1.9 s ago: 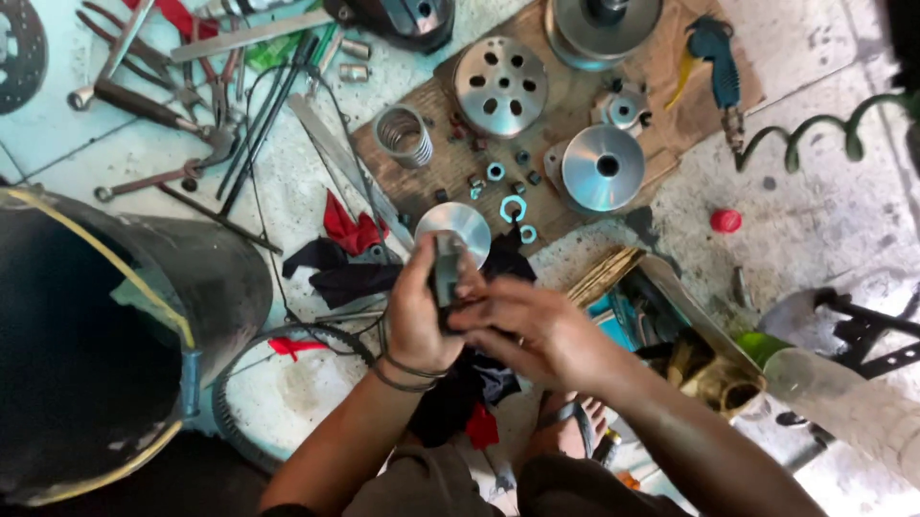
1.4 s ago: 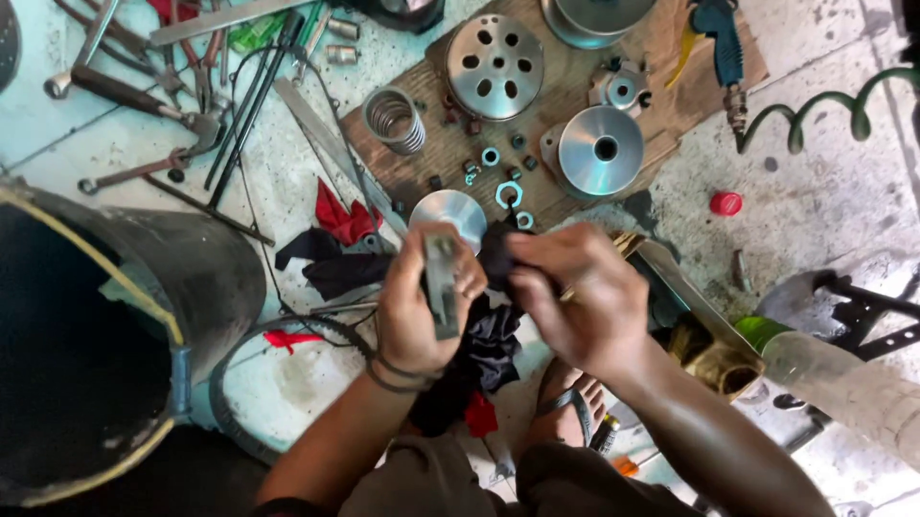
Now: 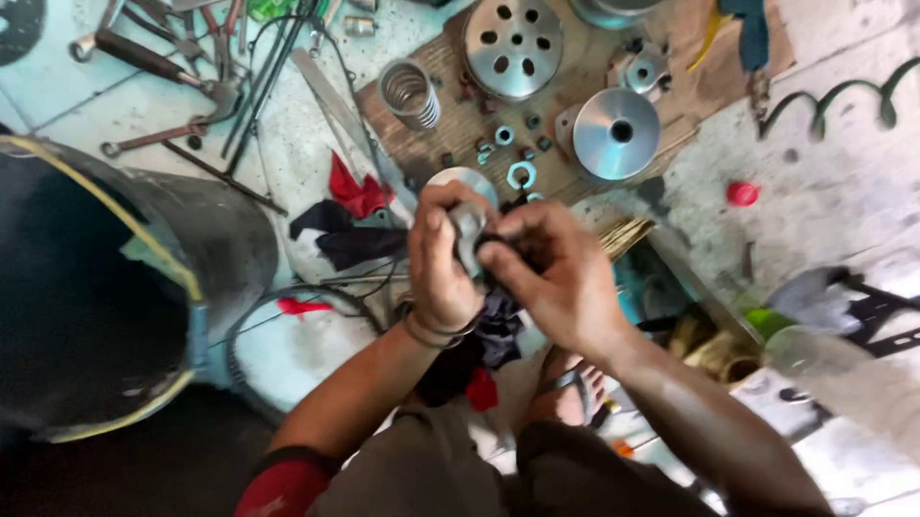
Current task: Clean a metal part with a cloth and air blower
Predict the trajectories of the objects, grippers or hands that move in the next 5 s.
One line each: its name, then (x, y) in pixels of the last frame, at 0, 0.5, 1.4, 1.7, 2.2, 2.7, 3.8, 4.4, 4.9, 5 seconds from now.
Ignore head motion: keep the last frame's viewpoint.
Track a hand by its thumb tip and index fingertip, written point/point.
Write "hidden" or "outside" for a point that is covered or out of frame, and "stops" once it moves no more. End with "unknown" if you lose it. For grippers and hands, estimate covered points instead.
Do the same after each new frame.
curved metal clutch shoe: (467, 237) (451, 218) (448, 207) (449, 193) (450, 200) (452, 213) (482, 241) (441, 240) (488, 185) (508, 176)
small black wiping cloth: (503, 251) (481, 256) (512, 274) (500, 287) (471, 258) (555, 223) (528, 207) (510, 307) (501, 358) (498, 365)
left hand: (425, 208)/(472, 209) (419, 177)/(465, 183) (424, 170)/(468, 183) (415, 154)/(456, 170) (417, 159)/(455, 164) (430, 168)/(453, 165) (432, 183)/(500, 205) (420, 198)/(447, 204) (500, 199)/(486, 149) (523, 194)/(511, 148)
right hand: (484, 255)/(485, 238) (484, 270)/(471, 236) (496, 273)/(481, 251) (497, 281)/(486, 268) (500, 282)/(496, 266) (539, 227)/(528, 206) (519, 238)/(504, 215) (482, 386)/(444, 385) (500, 366)/(488, 363) (501, 373)/(487, 368)

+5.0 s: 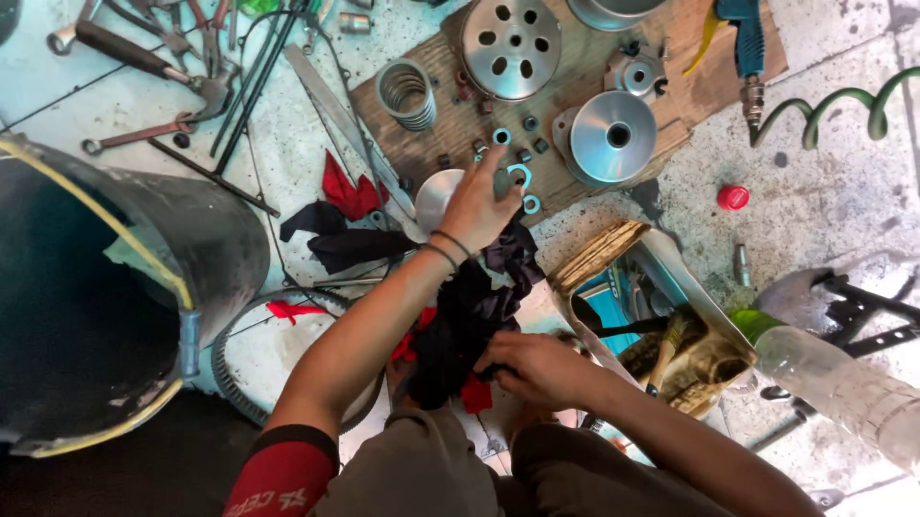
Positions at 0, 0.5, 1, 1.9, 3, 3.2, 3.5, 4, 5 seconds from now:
curved metal clutch shoe: hidden hidden hidden hidden (475, 283) (473, 280) (477, 290) (436, 253) (462, 264)
small black wiping cloth: (493, 369) (492, 364) (508, 330) (520, 330) (498, 278) (504, 260) (498, 271) (495, 289) (525, 258)
angular black cloth scrap: (310, 220) (310, 220) (308, 223) (349, 155) stops
long black cloth scrap: (355, 248) (355, 248) (372, 252) (345, 286) stops
left hand: (517, 197)/(505, 150) (531, 193)/(529, 171) (370, 271)/(363, 254) (330, 210)/(298, 181) (460, 237)/(488, 246) (457, 234)/(487, 255) (460, 229)/(487, 244) (412, 211)/(455, 244) (443, 214)/(469, 224)
right hand: (496, 377)/(482, 372) (496, 373)/(482, 368) (512, 341)/(494, 334) (521, 339)/(503, 332) (475, 281)/(491, 264) (486, 265)/(495, 247) (479, 274)/(488, 260) (506, 299)/(498, 288) (510, 267)/(506, 233)

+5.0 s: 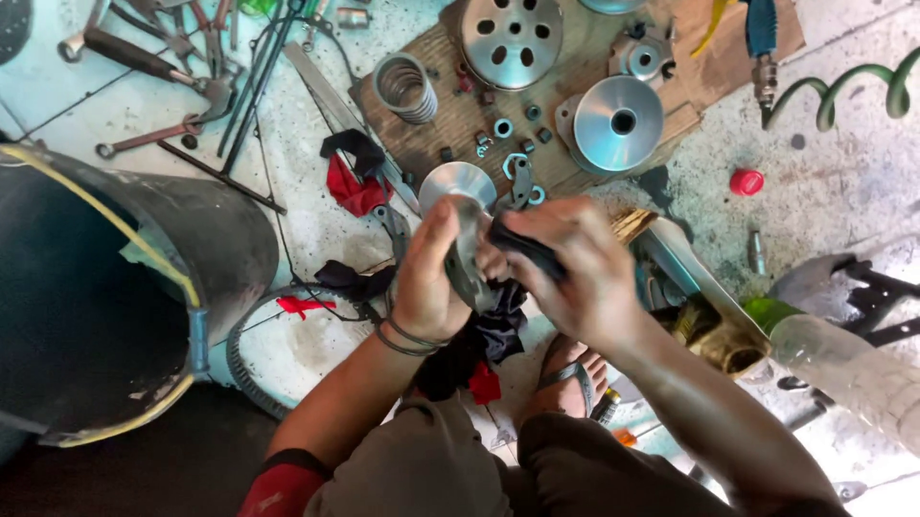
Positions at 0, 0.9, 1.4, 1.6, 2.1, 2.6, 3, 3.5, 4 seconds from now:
curved metal clutch shoe: (464, 256) (471, 273) (458, 250) (478, 262) (457, 225) (496, 247) (498, 272) (492, 287) (500, 316)
small black wiping cloth: (526, 248) (482, 276) (492, 285) (503, 284) (555, 257) (544, 221) (519, 219) (592, 221) (511, 250)
left hand: (444, 207)/(471, 216) (433, 215)/(493, 221) (417, 197)/(464, 206) (445, 205)/(485, 215) (391, 192)/(446, 172) (435, 235)/(475, 180) (464, 264)/(475, 194) (443, 259)/(517, 215) (442, 265)/(544, 267)
right hand: (511, 258)/(506, 224) (496, 308)/(483, 260) (496, 295)/(467, 263) (513, 294)/(482, 273) (561, 261)/(538, 244) (545, 239)/(531, 196) (536, 232)/(526, 199) (589, 223)/(569, 189) (575, 236)/(551, 217)

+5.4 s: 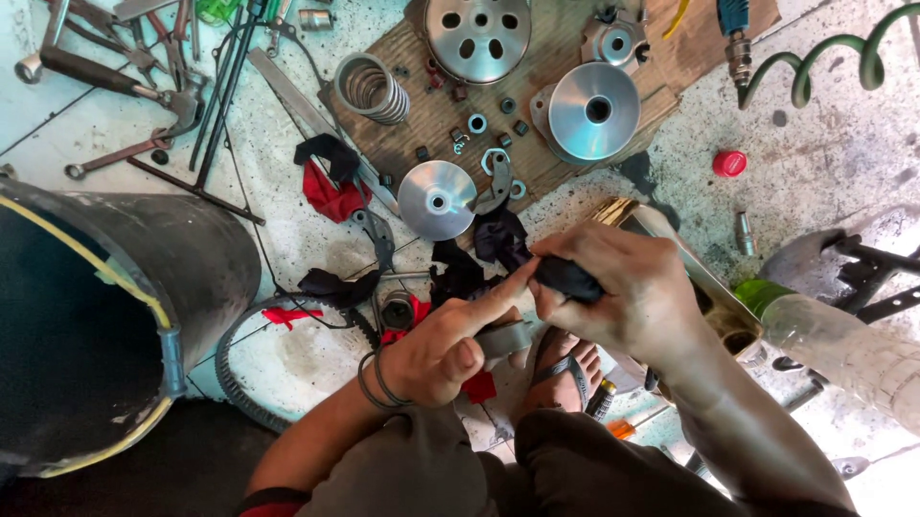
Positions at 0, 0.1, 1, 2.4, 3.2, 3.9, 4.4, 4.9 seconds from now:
curved metal clutch shoe: (502, 340) (500, 338) (486, 279) (486, 235) (472, 186) stops
small black wiping cloth: (568, 279) (563, 276) (621, 232) (533, 294) (538, 340) (534, 341) stops
angular black cloth scrap: (331, 154) (331, 154) (331, 154) (331, 154) (331, 154) (331, 154) (224, 103) (251, 94)
thin black gasket loop: (290, 171) (290, 171) (290, 171) (290, 171) (290, 171) (293, 166) (191, 141) (147, 78)
left hand: (473, 357)/(535, 263) (485, 360)/(534, 262) (483, 296)/(509, 236) (481, 214)/(497, 225) (394, 271)/(377, 264) (388, 257)/(359, 240) (282, 231)/(249, 203) (135, 144)/(91, 140)
right hand: (528, 282)/(529, 254) (527, 279)/(531, 256) (588, 225)/(577, 214) (510, 302)/(512, 286) (517, 332)/(526, 345) (511, 332)/(527, 346) (506, 327)/(518, 340) (507, 330)/(519, 344)

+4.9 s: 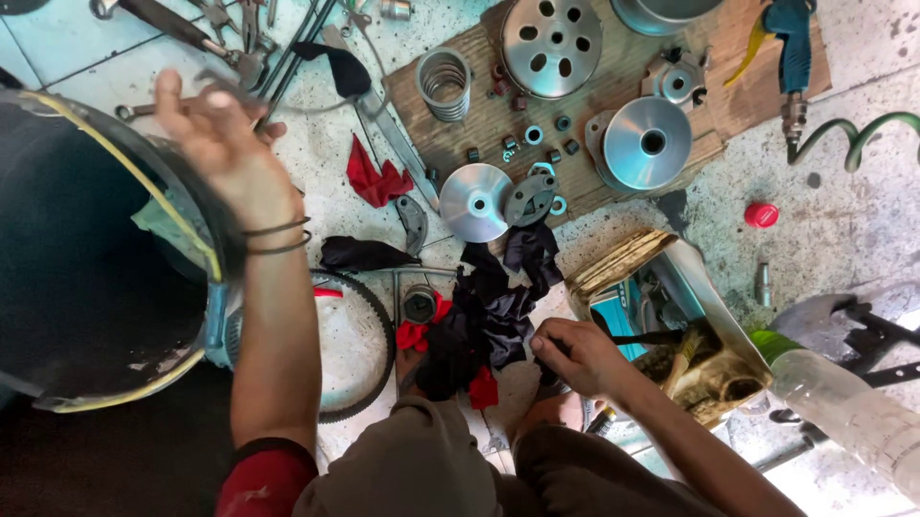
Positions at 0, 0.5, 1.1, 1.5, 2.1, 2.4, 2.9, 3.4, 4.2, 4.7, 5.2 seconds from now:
curved metal clutch shoe: (413, 223) (411, 222) (506, 248) (509, 243) (512, 287) (498, 259) (506, 268) (498, 258) (479, 258) (480, 250) (479, 270)
small black wiping cloth: (553, 353) (554, 325) (518, 271) (520, 264) (556, 277) (507, 290) (554, 267) (526, 292) (491, 316) (509, 308) (520, 281)
thin black gasket loop: (252, 36) (242, 65) stops
left hand: (220, 97)/(177, 85) (429, 238)/(397, 216) (459, 249)/(497, 225) (459, 242)/(515, 236) (485, 256)/(529, 257) (471, 238)/(511, 250) (485, 215)/(521, 224) (485, 219)/(487, 222) (457, 210)/(486, 216) (454, 206)/(488, 216) (464, 211)/(495, 225)
right hand: (534, 340)/(540, 356) (539, 323)/(528, 304) (503, 280)/(506, 264) (504, 285)/(491, 266) (527, 282)/(524, 253) (497, 298)/(500, 275) (534, 281)/(538, 250) (519, 306)/(516, 290) (485, 330)/(474, 317) (505, 336)/(487, 320) (521, 291)/(504, 281)

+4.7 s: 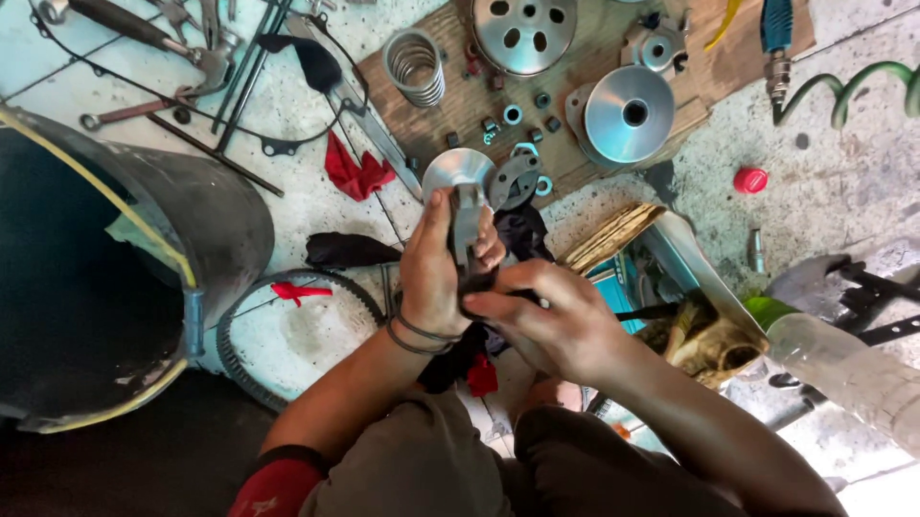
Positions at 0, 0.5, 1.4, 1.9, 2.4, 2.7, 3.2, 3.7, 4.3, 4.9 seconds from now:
curved metal clutch shoe: (464, 234) (465, 255) (482, 256) (490, 278) (466, 261) (454, 258) (438, 253) (540, 117) (457, 172) (473, 143)
small black wiping cloth: (496, 292) (506, 263) (484, 281) (499, 256) (497, 276) (486, 375) hidden hidden hidden hidden
left hand: (434, 191)/(470, 199) (445, 195)/(478, 208) (467, 211)/(499, 236) (465, 215)/(489, 243) (434, 193)/(460, 215) (509, 283)/(526, 267) (447, 238)/(462, 223) (557, 123)/(549, 94) (463, 180)/(463, 149) (484, 163)/(486, 140)
right hand: (494, 320)/(474, 305) (508, 274)/(490, 264) (489, 293)/(481, 277) (503, 281)/(496, 264) (481, 312)/(483, 300) (453, 351)/(455, 349) (659, 155)/(660, 135) (732, 32)/outside (762, 44)/outside (577, 294)/(560, 244)

